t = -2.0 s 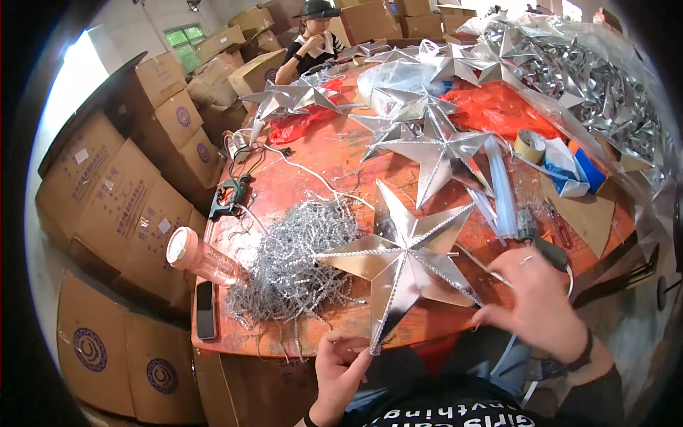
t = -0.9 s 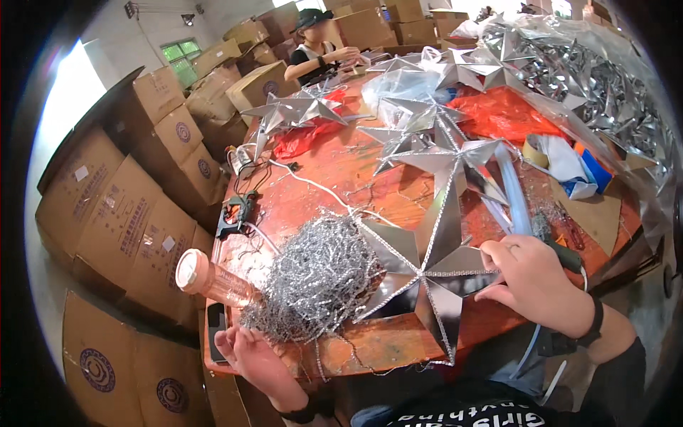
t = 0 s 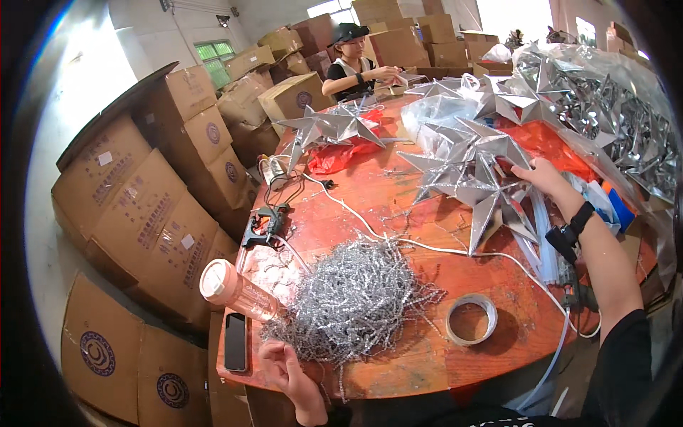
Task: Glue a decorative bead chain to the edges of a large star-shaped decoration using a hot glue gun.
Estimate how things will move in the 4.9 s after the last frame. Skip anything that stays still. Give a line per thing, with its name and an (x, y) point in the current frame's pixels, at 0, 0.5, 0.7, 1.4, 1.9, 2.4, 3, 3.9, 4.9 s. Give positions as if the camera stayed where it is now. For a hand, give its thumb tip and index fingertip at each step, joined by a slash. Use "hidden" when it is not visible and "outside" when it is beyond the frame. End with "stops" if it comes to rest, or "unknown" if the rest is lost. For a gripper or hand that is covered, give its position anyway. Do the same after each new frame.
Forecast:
plain silver star: hidden hidden hidden (596, 190) (472, 316) (472, 314) (473, 314) (476, 314) (477, 318)
left hand: (288, 349)/(283, 347) (293, 347)/(289, 345) (292, 349)/(289, 344) (292, 346)/(288, 329) (292, 347)/(292, 330) (291, 351)/(281, 327) (291, 347)/(274, 323) (297, 341)/(284, 328) (217, 423)/(199, 423)
right hand: (513, 169)/(524, 174) (618, 178)/(624, 151) (616, 183)/(619, 165) (599, 255)/(604, 233) (498, 365)/(474, 358) (499, 358)/(472, 356) (498, 360)/(474, 353) (502, 358)/(478, 352) (624, 287)/(623, 286)

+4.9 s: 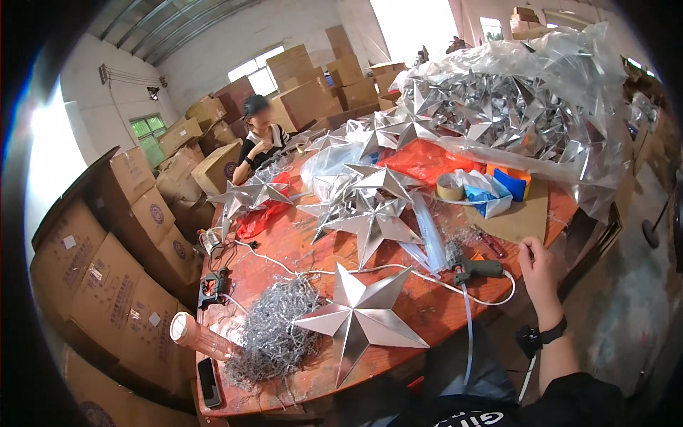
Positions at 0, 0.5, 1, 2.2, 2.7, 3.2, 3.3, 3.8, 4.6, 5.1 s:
left hand: outside (240, 404)/(224, 402) (266, 357)/(252, 350) outside unknown
right hand: (524, 247)/(524, 245) (516, 244)/(516, 243) (584, 260)/(586, 263) (578, 254)/(572, 244) outside unknown

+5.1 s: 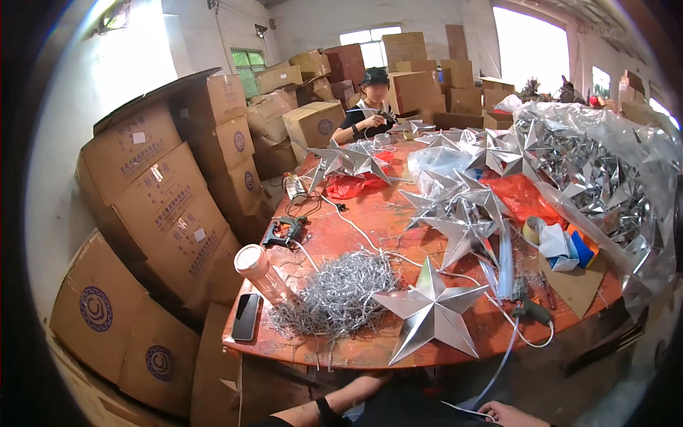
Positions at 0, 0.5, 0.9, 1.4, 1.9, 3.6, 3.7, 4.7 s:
left hand: (393, 370)/(395, 362) (400, 397)/(403, 383) (390, 385)/(390, 374) (371, 381)/(369, 374) (361, 381)/(361, 375) (348, 393)/(352, 379) (342, 387)/(343, 373) (413, 408)/(420, 398)
right hand: (484, 420)/(481, 413) (517, 403)/(526, 386) (526, 407)/(523, 402) (516, 416)/(514, 413) (515, 416)/(515, 413) (518, 407)/(518, 405) (519, 407)/(520, 405) (454, 421)/(439, 414)

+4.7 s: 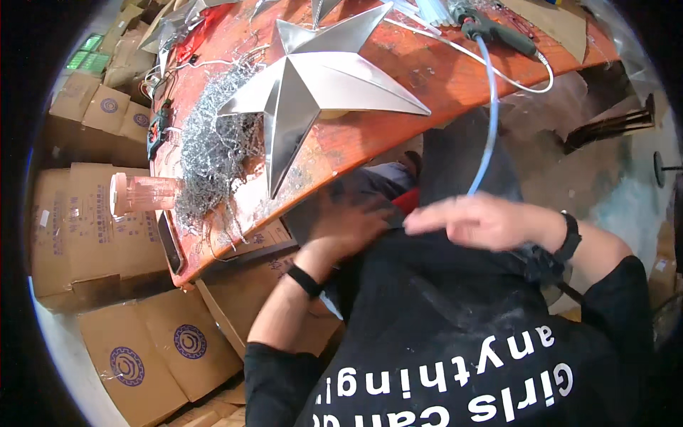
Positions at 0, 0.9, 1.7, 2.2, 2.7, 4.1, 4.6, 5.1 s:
plain silver star: (290, 64) (290, 64) (290, 64) (290, 64) (290, 64) (303, 63) (283, 51) (283, 51)
dark green hot glue gun: (491, 29) (491, 29) (491, 29) (491, 29) (491, 29) hidden outside outside
left hand: (390, 235)/(396, 215) (401, 226)/(403, 219) (449, 267)/(459, 221) (405, 251)/(416, 218) (282, 249)/(278, 237) (339, 201)/(310, 189) (152, 149)/(114, 87) unknown
right hand: (450, 248)/(425, 240) (483, 298)/(504, 285) (498, 168)/(514, 186) (488, 189)/(504, 189) (489, 204)/(494, 202) unknown

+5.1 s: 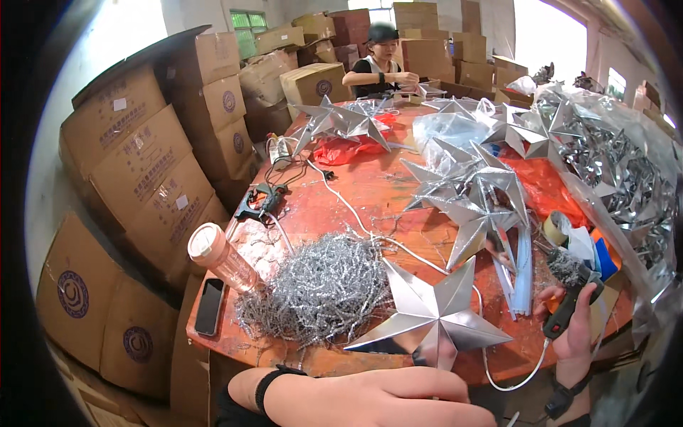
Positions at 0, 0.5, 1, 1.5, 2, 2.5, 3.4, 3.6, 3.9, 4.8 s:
dark green hot glue gun: (572, 286) (567, 288) (563, 294) (551, 302) (526, 310) (528, 313) (545, 309) (550, 313) (558, 287) (564, 253)
left hand: outside outside (475, 393)/(515, 381) outside outside/(326, 378) outside (265, 316)/(327, 344) (358, 350)/(346, 319) (372, 352)/(368, 326) (512, 349)/(510, 332)
right hand: (595, 284)/(560, 297) (593, 288)/(554, 297) (589, 296)/(550, 304) (562, 320)/(535, 298) (518, 333)/(516, 317) (523, 333)/(519, 310) (543, 335)/(530, 301) (556, 344)/(537, 312) (555, 313)/(546, 290) (526, 271)/(540, 240)

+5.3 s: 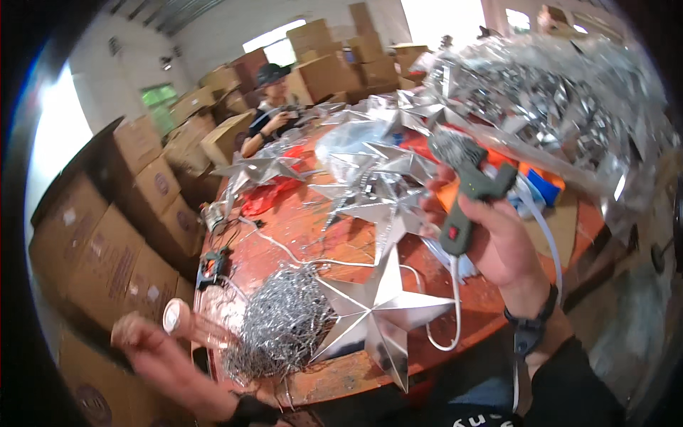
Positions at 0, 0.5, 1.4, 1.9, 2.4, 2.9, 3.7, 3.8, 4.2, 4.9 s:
dark green hot glue gun: (470, 179) (462, 186) (485, 199) (488, 210) (470, 234) (462, 260) (459, 253) (463, 251) (464, 275) (473, 274)
left hand: (115, 339)/(121, 344) (409, 298)/(413, 274) (421, 300)/(427, 277) (390, 295)/(389, 297) outside (322, 419)/(318, 421) (432, 306)/(445, 256) (430, 304)/(444, 252) (413, 304)/(426, 279) (436, 318)/(442, 283)
right hand: (465, 200)/(447, 176) (462, 190)/(435, 171) (518, 200)/(459, 179) (520, 232)/(450, 200) (505, 237)/(448, 246) (513, 253)/(444, 287) (469, 308)/(421, 267) (466, 311)/(426, 263) (460, 336)/(438, 275) (469, 305)/(454, 274)

